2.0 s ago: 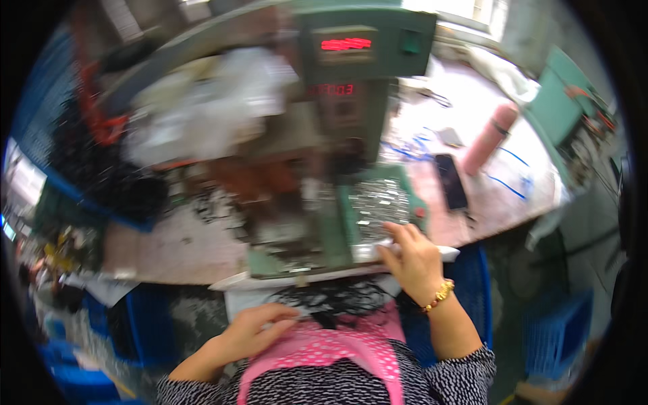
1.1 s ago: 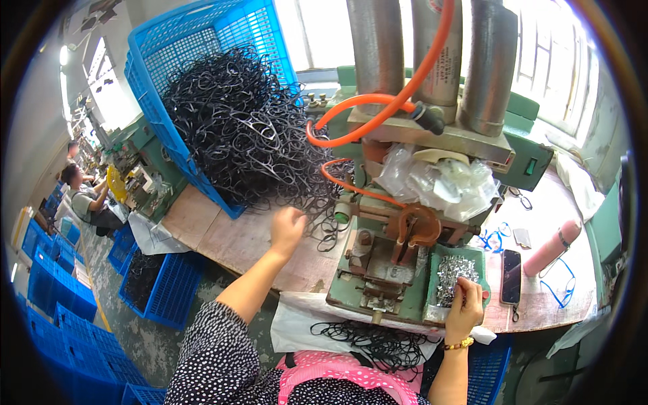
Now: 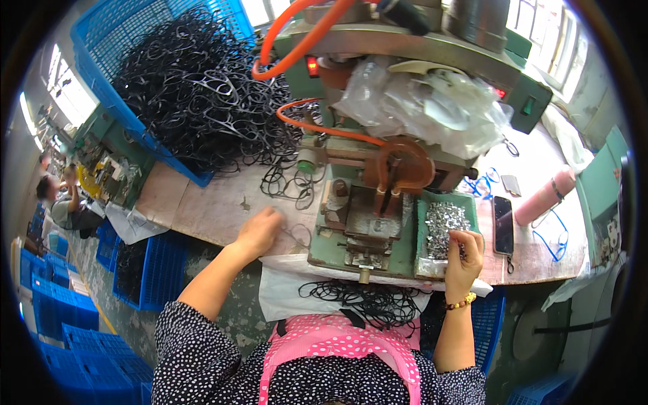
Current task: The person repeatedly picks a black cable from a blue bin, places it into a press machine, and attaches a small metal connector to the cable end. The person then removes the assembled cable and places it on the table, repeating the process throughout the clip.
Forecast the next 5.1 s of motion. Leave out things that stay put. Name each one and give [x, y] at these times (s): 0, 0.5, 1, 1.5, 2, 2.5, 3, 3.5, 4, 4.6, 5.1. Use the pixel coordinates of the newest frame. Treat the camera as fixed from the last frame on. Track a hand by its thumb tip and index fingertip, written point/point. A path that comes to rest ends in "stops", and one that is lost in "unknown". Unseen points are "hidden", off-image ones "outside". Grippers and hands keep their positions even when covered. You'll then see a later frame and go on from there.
black eyeglass frame: [291, 235] [273, 184] [310, 193] [395, 222] [399, 223] [400, 214] [400, 214] [400, 214] hidden hidden hidden
black eyeglass frame: [273, 181] [273, 181] [273, 181] [273, 181] [273, 181] [274, 181] [266, 205] [275, 202] [307, 206] [297, 166] [374, 219]
small metal hinge: hidden [398, 217] [373, 217] hidden hidden hidden hidden hidden hidden hidden hidden
small metal hinge: hidden hidden hidden hidden hidden hidden hidden [451, 225] [422, 221] [373, 219] hidden
left hand: [277, 228]/[277, 222] [266, 200]/[268, 193] [307, 209]/[313, 198] [373, 235]/[374, 224] [381, 238]/[376, 221] [286, 193]/[288, 185] [263, 193]/[255, 176] [272, 222]/[285, 199] [308, 221]/[314, 213] [296, 177]/[302, 161] [366, 230]/[372, 221]
right hand: [453, 239]/[453, 235] [398, 226]/[405, 209] [376, 223]/[396, 191] [470, 231]/[480, 216] [438, 241]/[441, 238] [443, 234]/[447, 234] [450, 240]/[454, 244] [450, 237]/[453, 225] [432, 232]/[430, 223] [376, 224]/[398, 192] [417, 226]/[427, 202]

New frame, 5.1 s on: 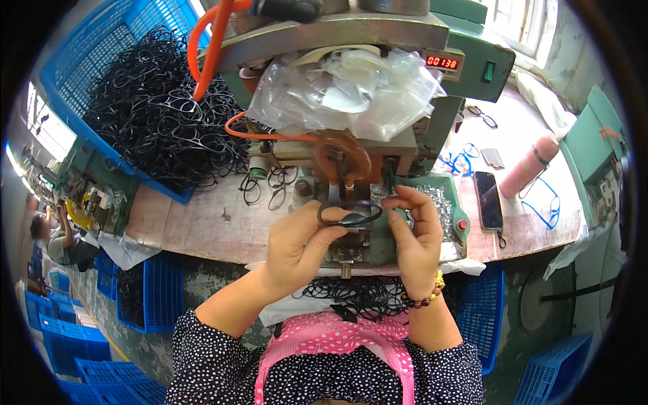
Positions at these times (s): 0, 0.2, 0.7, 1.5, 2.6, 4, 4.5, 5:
black eyeglass frame: [348, 213] [348, 214] [370, 207] [387, 203] hidden hidden hidden hidden
black eyeglass frame: [278, 188] [278, 188] [278, 188] [270, 191] [245, 201] [343, 210] [353, 223] [360, 211]
left hand: [333, 226]/[339, 216] [340, 232]/[340, 219] [352, 229]/[349, 214] [264, 210]/[261, 212] [243, 211]/[256, 200] [329, 222]/[335, 213] [343, 238]/[340, 222] [348, 232]/[343, 215]
right hand: [390, 214]/[397, 189] [443, 215]/[449, 200] [416, 227]/[420, 225] [431, 225]/[433, 219] [414, 222]/[411, 218] [457, 221]/[465, 205] [466, 219]/[472, 207] [422, 224]/[423, 222]

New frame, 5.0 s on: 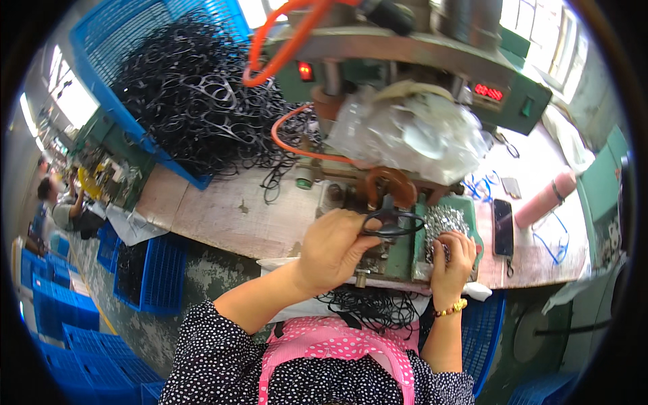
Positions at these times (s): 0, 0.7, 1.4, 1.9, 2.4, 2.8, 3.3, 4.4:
black eyeglass frame: [271, 185] [274, 189] [295, 189] [291, 180] [296, 170] [372, 216] [377, 228] [394, 222]
black eyeglass frame: hidden hidden hidden hidden hidden [280, 180] [280, 180] [277, 214]
small metal hinge: hidden hidden [437, 232] [397, 223] [369, 222] hidden hidden hidden
left hand: [373, 242]/[372, 224] [270, 192]/[266, 190] [289, 208]/[296, 194] [279, 192]/[289, 179] [284, 185]/[293, 170] [353, 231]/[365, 220] [364, 240]/[366, 230] [276, 218]/[273, 218]
right hand: [438, 243]/[440, 241] [445, 242]/[444, 236] [439, 239]/[441, 233] [398, 235]/[400, 221] [369, 227]/[394, 196] [416, 234]/[422, 212] [439, 246]/[442, 236] [443, 240]/[444, 240]

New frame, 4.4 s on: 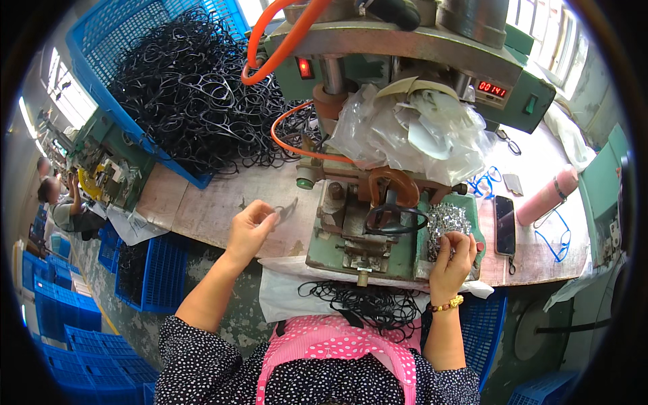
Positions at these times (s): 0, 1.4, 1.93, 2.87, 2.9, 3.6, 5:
black eyeglass frame: [277, 213] [272, 196] [297, 169] [337, 208] [347, 212] [385, 222] [415, 217]
small metal hinge: hidden [421, 221] [378, 221] hidden hidden hidden hidden
left hand: [276, 217]/[274, 217] [257, 196]/[270, 192] [289, 181]/[299, 171] [330, 219]/[338, 210] [343, 227]/[349, 218] [381, 243]/[376, 226] [293, 207]/[285, 196]
right hand: [445, 238]/[446, 238] [423, 232]/[425, 223] [380, 227]/[395, 201] [382, 226]/[400, 193] [386, 226]/[403, 194] [438, 250]/[444, 240] [449, 242]/[446, 237]

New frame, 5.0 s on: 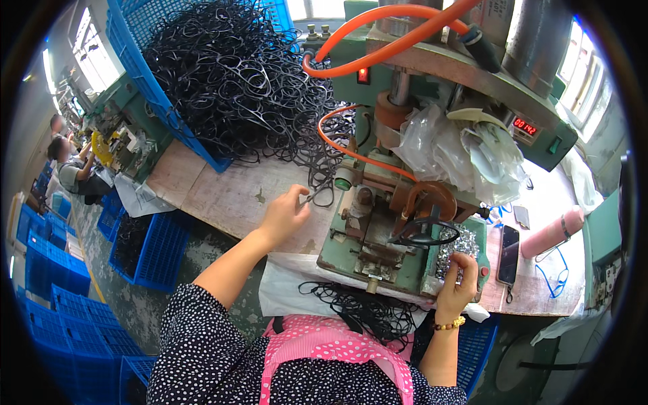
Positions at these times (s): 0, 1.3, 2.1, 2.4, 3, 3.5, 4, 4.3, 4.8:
black eyeglass frame: [319, 193] [340, 202] [405, 235] [427, 231] [426, 235] [426, 235] [426, 235] hidden hidden
black eyeglass frame: hidden hidden hidden hidden [302, 162] [290, 194] [285, 187] [323, 172] [362, 224]
left hand: [311, 205]/[305, 193] [346, 216]/[360, 206] [397, 252]/[396, 235] [390, 244]/[392, 228] [305, 157]/[310, 162] [282, 183]/[286, 189] [270, 180]/[280, 185] [322, 184]/[329, 173] [363, 237]/[376, 228]
right hand: [456, 262]/[455, 257] [396, 237]/[418, 209] [443, 267]/[451, 255] [447, 258]/[452, 254] [456, 261]/[456, 261] [451, 265]/[451, 263] [453, 265]/[453, 261] [413, 246]/[424, 231] [403, 240]/[424, 212]

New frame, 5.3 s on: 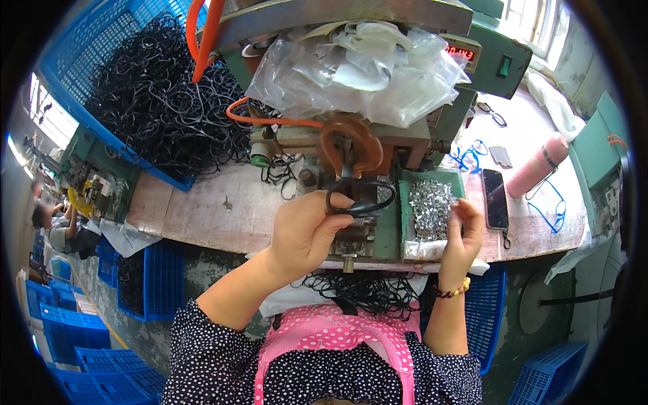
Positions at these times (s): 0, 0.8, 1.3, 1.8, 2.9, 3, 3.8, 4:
black eyeglass frame: [360, 198] [392, 201] [392, 201] [392, 201] hidden hidden hidden hidden
black eyeglass frame: hidden hidden [177, 109] [177, 96] [269, 162] [277, 185] [353, 212] [376, 211]
left hand: [347, 221]/[346, 206] [270, 179]/[269, 169] [177, 107]/[170, 113] [173, 93]/[172, 102] [251, 175]/[259, 162] [273, 200]/[279, 185] [343, 227]/[345, 212] [354, 229]/[353, 211]
right hand: [452, 212]/[456, 200] [438, 217]/[439, 215] [434, 221]/[432, 217] [435, 223]/[432, 218] [351, 211]/[374, 174] [352, 210]/[373, 172] [452, 218]/[456, 205] [423, 225]/[426, 219]

